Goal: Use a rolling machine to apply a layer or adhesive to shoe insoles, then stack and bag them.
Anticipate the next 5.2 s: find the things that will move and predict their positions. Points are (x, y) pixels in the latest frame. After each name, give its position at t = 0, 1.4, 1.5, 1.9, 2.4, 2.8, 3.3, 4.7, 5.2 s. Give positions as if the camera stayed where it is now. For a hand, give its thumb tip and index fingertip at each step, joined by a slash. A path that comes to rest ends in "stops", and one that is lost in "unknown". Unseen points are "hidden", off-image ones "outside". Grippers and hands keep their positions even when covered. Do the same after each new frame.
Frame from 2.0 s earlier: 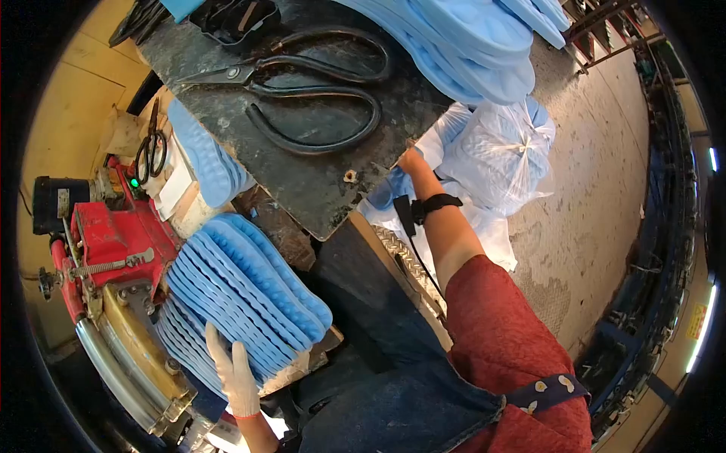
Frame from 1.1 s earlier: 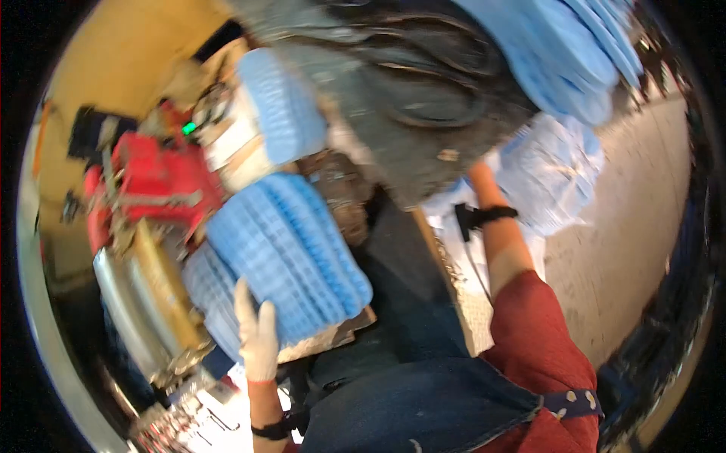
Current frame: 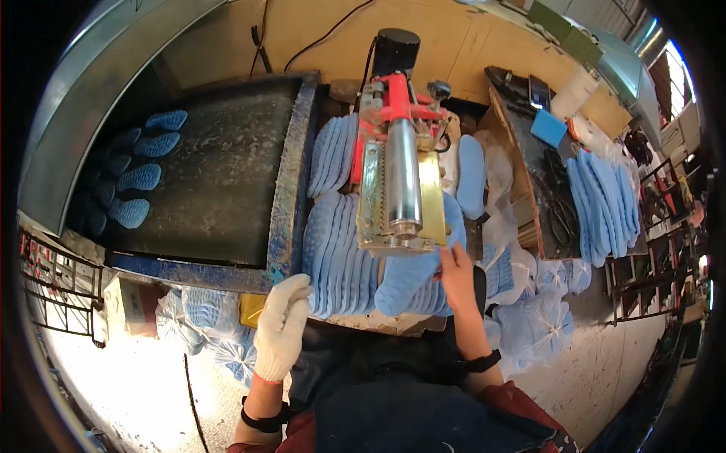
blue foam insole: (417, 263) (340, 207) (329, 217) (250, 215) (184, 207) (161, 210) stops
blue foam insole: hidden hidden hidden (332, 281) (440, 290) (458, 187) (431, 179) (186, 174) (172, 175)
left hand: (301, 304)/(303, 280) (313, 231)/(318, 193) (305, 224)/(328, 214) (215, 219)/(234, 206) (150, 202)/(163, 200) (236, 178)/(252, 151) (344, 126)/(355, 101) (187, 177)/(158, 165) (169, 170)/(178, 153)
right hand: (439, 252)/(436, 249) (352, 230)/(325, 226) (352, 231)/(324, 227) (353, 236)/(349, 232) (442, 255)/(427, 246) (487, 213)/(479, 190) (472, 235)/(476, 231) (441, 239)/(441, 227) (470, 221)/(473, 202)

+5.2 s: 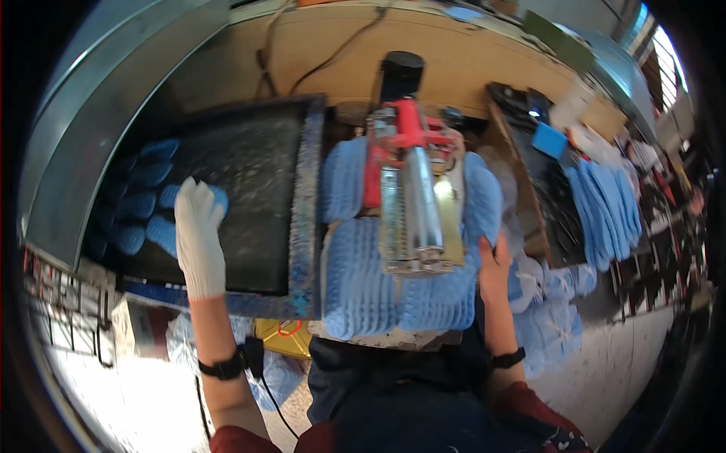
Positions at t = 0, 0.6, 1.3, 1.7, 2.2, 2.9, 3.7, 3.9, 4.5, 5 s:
blue foam insole: (482, 210) (441, 203) (360, 230) (326, 255) (221, 158) (186, 170) stops
blue foam insole: hidden hidden hidden hidden (431, 302) (456, 196) (411, 198) (377, 228) (235, 143) (202, 139)
left hand: (192, 196)/(199, 178) (390, 152)/(389, 128) (334, 237)/(347, 220) (271, 224)/(312, 216) (188, 152)/(200, 149) (299, 175)/(314, 151) (366, 197)/(372, 179) (356, 231)/(367, 212) (200, 133)/(224, 127) (191, 134)/(215, 135)
right hand: (485, 240)/(487, 222) (488, 242)/(494, 223) (366, 260)/(368, 240) (367, 253)/(369, 250) (432, 281)/(427, 269) (483, 215)/(467, 195) (431, 263)/(435, 243) (427, 261)/(432, 239) (427, 268)/(433, 244) (441, 266)/(448, 247)

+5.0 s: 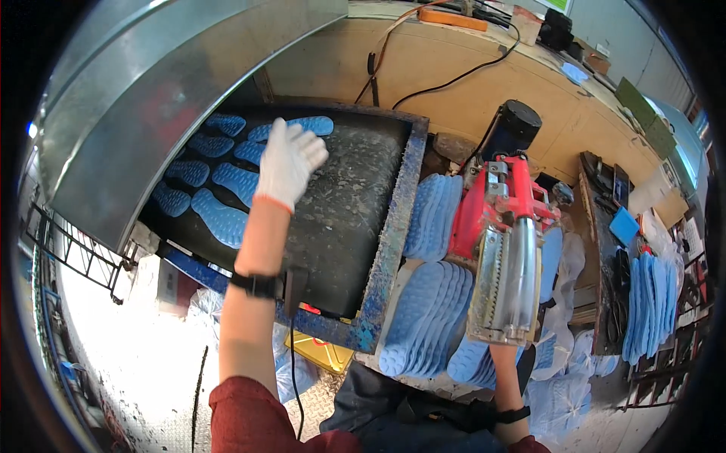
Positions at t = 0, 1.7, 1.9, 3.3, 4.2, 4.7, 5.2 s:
blue foam insole: hidden (440, 282) (421, 318) (287, 245) stops
blue foam insole: hidden hidden hidden (532, 276) (455, 268) (396, 306) (310, 199)
left hand: (281, 123)/(304, 130) (429, 254)/(447, 260) (427, 294)/(438, 297) (463, 278)/(461, 217) (422, 261)/(446, 248) (363, 270)/(403, 267) (295, 183)/(285, 183)
right hand: (494, 322)/(507, 306) (432, 314)/(436, 297) (418, 309)/(421, 289) (552, 304)/(557, 284) (472, 321)/(477, 312) (510, 314)/(510, 309) (504, 320)/(503, 312)

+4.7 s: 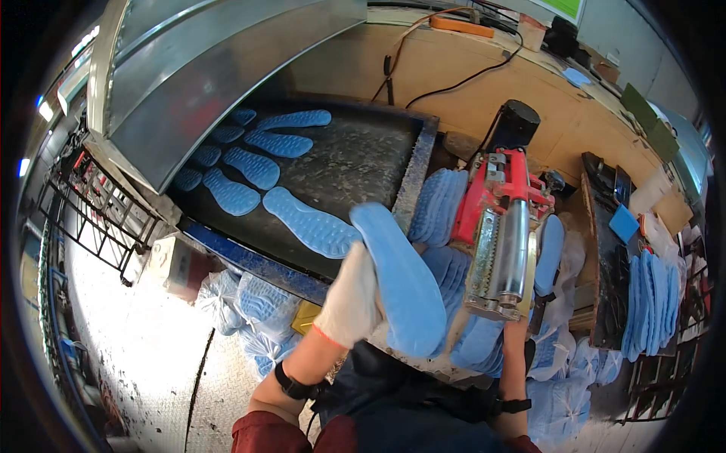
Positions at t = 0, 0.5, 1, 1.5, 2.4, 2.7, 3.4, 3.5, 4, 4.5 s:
blue foam insole: (398, 279) (324, 186) (317, 185) stops
blue foam insole: hidden hidden (539, 264) (517, 256) (421, 288) (381, 212) (350, 161) (355, 162) stops
blue foam insole: hidden hidden hidden hidden hidden (420, 303) (484, 352) (507, 338) (533, 254) (517, 246)
left hand: (370, 240)/(406, 241) (312, 170)/(301, 171) (366, 212)/(368, 187) (473, 209)/(471, 176) (410, 256)/(439, 272) (348, 179)/(375, 175) (330, 131)/(331, 131) (339, 143)/(347, 135) (456, 207)/(461, 187) (466, 200)/(460, 180)
right hand: (510, 305)/(509, 300) (504, 310)/(503, 303) (541, 297)/(552, 276) (533, 292)/(550, 267) (434, 287)/(444, 268) (437, 283)/(450, 269) (503, 327)/(504, 304) (515, 323)/(520, 301) (543, 276)/(543, 251) (508, 301)/(519, 289)

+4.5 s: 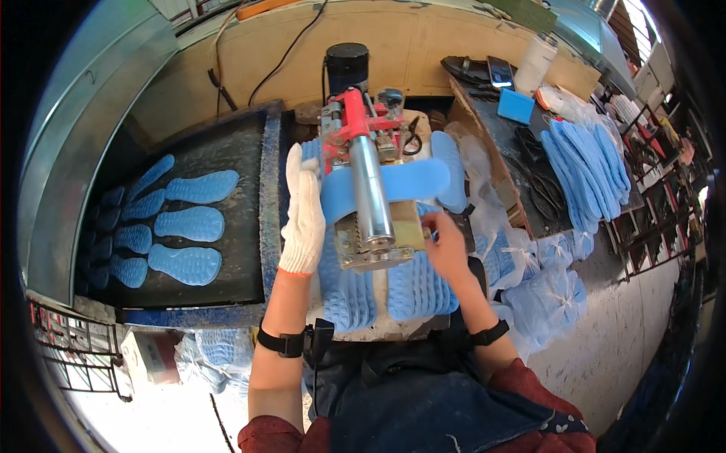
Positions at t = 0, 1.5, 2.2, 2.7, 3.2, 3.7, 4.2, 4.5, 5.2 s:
blue foam insole: (383, 183) (214, 154) stops
blue foam insole: hidden (442, 232) (444, 253) (443, 270) (409, 266) stops
open translucent plastic bag: hidden hidden (502, 258) (502, 258) (502, 258) (502, 258) (502, 258) (502, 258) (519, 265)
left hand: (303, 168)/(302, 150) (204, 134)/(210, 134) (282, 252)/(271, 233) (345, 271)/(325, 251) (372, 261)/(354, 245) (349, 251)/(333, 243) (317, 266)/(316, 252) (309, 264)/(287, 257) (321, 253)/(294, 231)
right hand: (422, 237)/(427, 220) (430, 243)/(431, 225) (436, 265)/(409, 247) (454, 253)/(448, 225) (415, 251)/(428, 227) (408, 250)/(425, 226) (475, 243)/(472, 243) (492, 269)/(490, 269) (474, 269)/(479, 263)

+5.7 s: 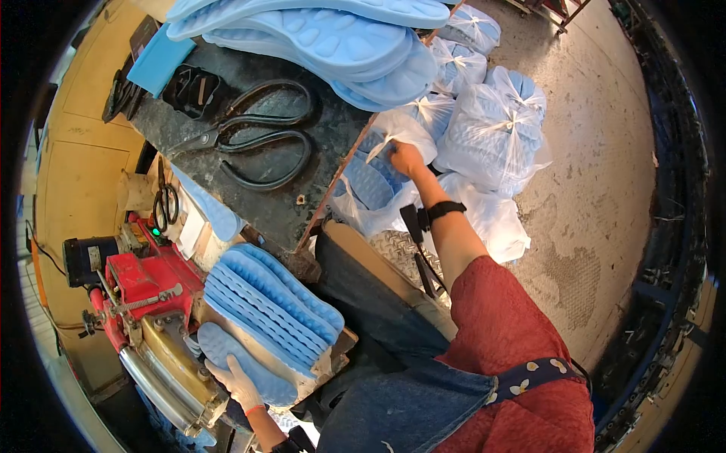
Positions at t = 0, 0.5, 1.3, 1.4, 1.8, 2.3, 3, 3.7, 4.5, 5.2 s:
small bunch of blue insoles: (370, 181) (374, 184) (385, 186) (386, 187) (379, 189) outside outside hidden hidden hidden
blue foam insole: hidden hidden hidden hidden hidden hidden hidden (270, 315) (159, 402) (198, 397)
left hand: (226, 357)/(204, 358) (227, 357)/(206, 359) (231, 354)/(215, 355) (232, 354)/(216, 355) (233, 358)/(219, 357) (332, 437)/(307, 435) (302, 428)/(275, 402) (248, 368)/(213, 370) (156, 431)/(130, 391) (183, 413)/(185, 376)
right hand: (389, 152)/(386, 137) (369, 175)/(376, 160) (377, 166)/(381, 152) (378, 168)/(383, 154) (387, 168)/(385, 152) (394, 387)/(361, 388) (291, 414)/(274, 407) (266, 310)/(259, 291) (219, 312)/(218, 305) (271, 341)/(253, 312)

